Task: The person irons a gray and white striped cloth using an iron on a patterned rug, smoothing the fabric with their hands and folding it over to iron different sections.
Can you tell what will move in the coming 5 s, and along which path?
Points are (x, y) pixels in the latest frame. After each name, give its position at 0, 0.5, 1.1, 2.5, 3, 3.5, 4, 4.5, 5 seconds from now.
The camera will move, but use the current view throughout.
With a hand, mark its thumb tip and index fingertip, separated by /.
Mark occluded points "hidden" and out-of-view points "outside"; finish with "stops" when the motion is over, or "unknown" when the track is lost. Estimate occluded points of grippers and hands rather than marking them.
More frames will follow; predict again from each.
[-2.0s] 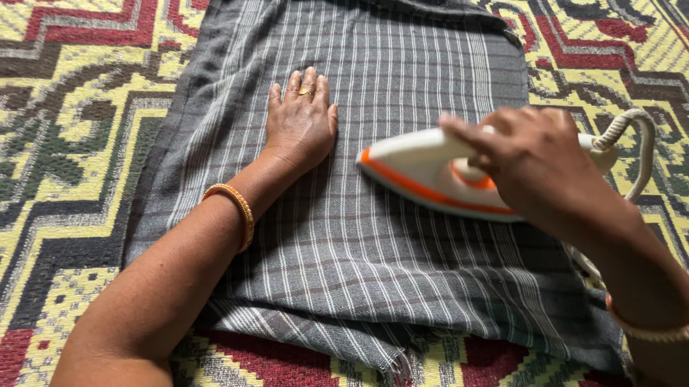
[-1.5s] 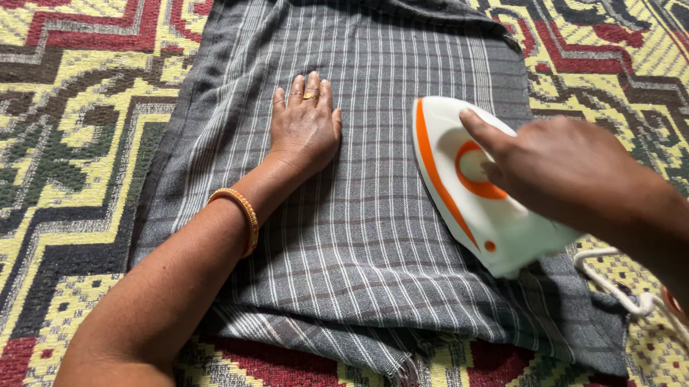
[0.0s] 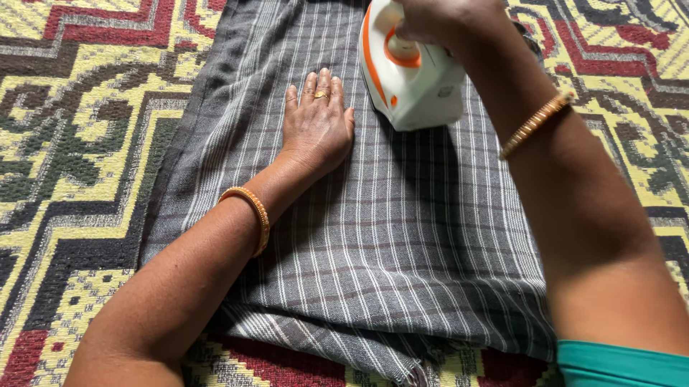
white and orange electric iron: (409, 65) (397, 84) (393, 142) (514, 98) (436, 166) (478, 233) (560, 184) (458, 100) (466, 58)
left hand: (350, 110)/(333, 77) (339, 97)/(329, 74) (338, 100)/(327, 75) (343, 107)/(327, 73) (340, 102)/(325, 71) (336, 102)/(322, 69) (410, 159)/(393, 112) (369, 123)/(354, 87) (368, 126)/(353, 89)
right hand: (397, 39)/(400, 4) (389, 52)/(396, 26) (386, 107)/(391, 76) (514, 70)/(507, 26) (431, 138)/(416, 93) (477, 220)/(453, 159) (554, 166)/(558, 117) (452, 83)/(436, 34) (458, 39)/outside

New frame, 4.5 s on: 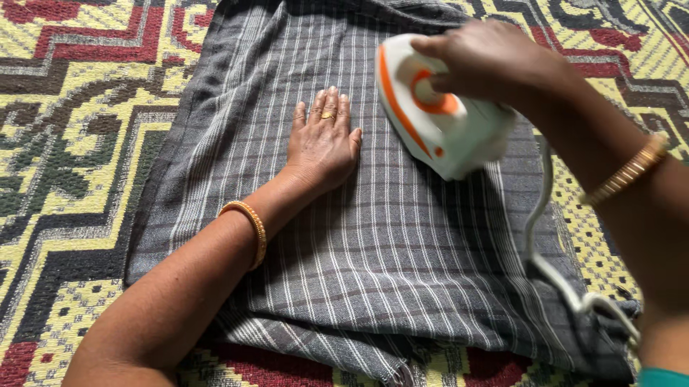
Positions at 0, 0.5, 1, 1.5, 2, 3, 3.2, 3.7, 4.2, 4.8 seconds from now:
white and orange electric iron: (441, 105) (440, 61) (508, 77) (541, 101) (566, 172) (517, 104) (526, 141) (495, 81) (464, 36) (451, 64)
right hand: (435, 89)/(418, 42) (440, 47)/(436, 6) (511, 52)/(506, 11) (541, 75)/(536, 35) (557, 148)/(559, 104) (515, 83)/(511, 42) (524, 120)/(520, 77) (508, 59)/(496, 18) (453, 9)/outside (435, 51)/(421, 28)

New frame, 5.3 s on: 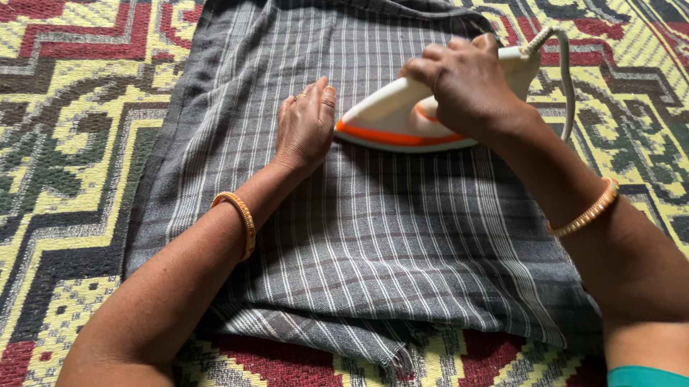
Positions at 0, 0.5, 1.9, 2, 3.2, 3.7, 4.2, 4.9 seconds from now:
white and orange electric iron: (439, 108) (466, 183) (519, 73) (530, 70) (585, 70) stops
gray and white striped cloth: (347, 174) (347, 174) (347, 174) (347, 174) (346, 164) (359, 167) (382, 167) (420, 165)
left hand: (329, 89)/(322, 79) (351, 122)/(335, 90) (352, 130)/(338, 95) (354, 131)/(340, 95) (359, 283)/(349, 283) (377, 294)/(369, 295) (439, 296)/(435, 290) (348, 56)/(350, 47)
right hand: (422, 106)/(404, 78) (457, 186)/(429, 152) (506, 74)/(500, 28) (518, 69)/(516, 29) (382, 34)/(371, 10) (336, 42)/(342, 17) (387, 32)/outside (425, 114)/(400, 93)

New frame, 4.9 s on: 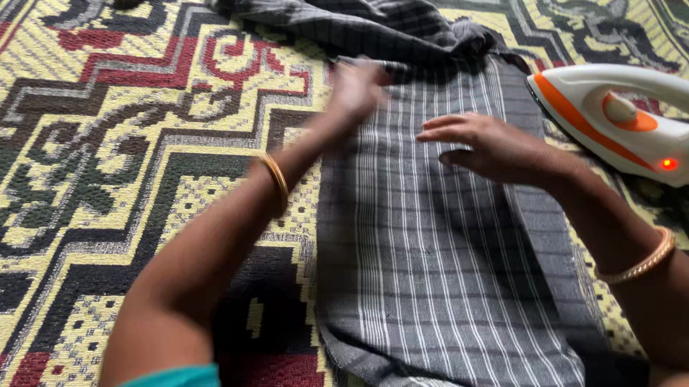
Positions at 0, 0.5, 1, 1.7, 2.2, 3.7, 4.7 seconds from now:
white and orange electric iron: (620, 116) (620, 116) (620, 116) (620, 116) (620, 116) (618, 107) (520, 140)
left hand: (375, 92)/(378, 83) (345, 60)/(352, 24) (405, 96)/(403, 75) (366, 75)/(358, 54) (387, 121)/(380, 82) (413, 265)/(429, 230) (489, 328)/(515, 288)
right hand: (451, 152)/(426, 130) (460, 65)/(471, 41) (394, 81)/(396, 60) (354, 200)/(337, 154) (395, 196)/(378, 157) (591, 83)/(633, 39) (525, 124)/(524, 71)

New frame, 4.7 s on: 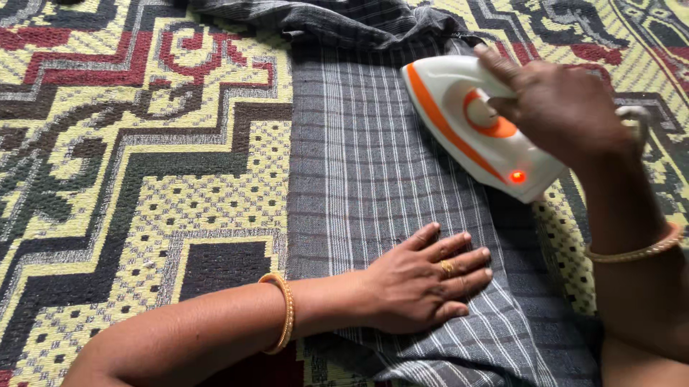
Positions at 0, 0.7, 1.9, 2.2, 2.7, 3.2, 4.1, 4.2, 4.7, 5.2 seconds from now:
white and orange electric iron: (490, 124) (461, 126) (482, 94) (483, 103) (505, 211) (469, 161) (450, 164) (454, 193) (450, 203) (409, 89)
left hand: (467, 308)/(490, 267) (349, 139)/(332, 108) unknown
right hand: (493, 107)/(491, 54) (450, 99)/(456, 67) (480, 69)/(491, 42) (479, 82)/(493, 53) (495, 197)/(506, 134) (463, 143)/(464, 86) (435, 136)/(450, 98) (445, 169)/(456, 118) (447, 182)/(436, 119) (403, 74)/(409, 37)

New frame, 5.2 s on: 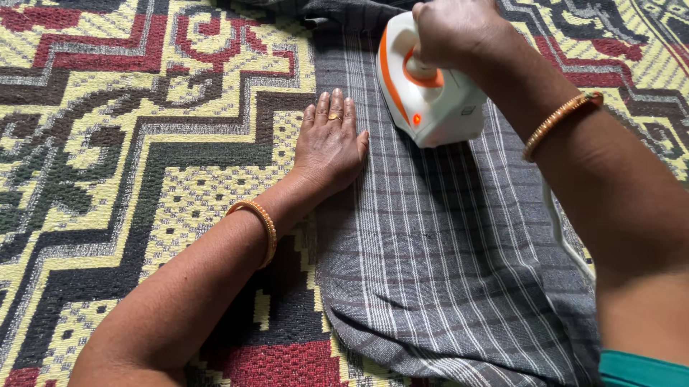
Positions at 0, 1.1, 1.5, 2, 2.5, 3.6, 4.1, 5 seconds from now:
white and orange electric iron: (428, 82) (446, 167) (396, 79) (387, 98) (370, 114) (490, 237) (425, 258) (462, 258)
left hand: (364, 131)/(345, 97) (345, 114)/(328, 83) (342, 115)/(325, 83) (332, 109)/(317, 79) (294, 87)/(300, 67) (363, 128)/(362, 97) (360, 128)/(358, 96) (344, 119)/(337, 86)
right hand: (422, 66)/(429, 27) (438, 141)/(428, 85) (390, 60)/(383, 21) (379, 73)/(372, 31) (358, 93)/(365, 58) (516, 245)/(457, 219) (443, 265)/(377, 244) (491, 260)/(427, 241)

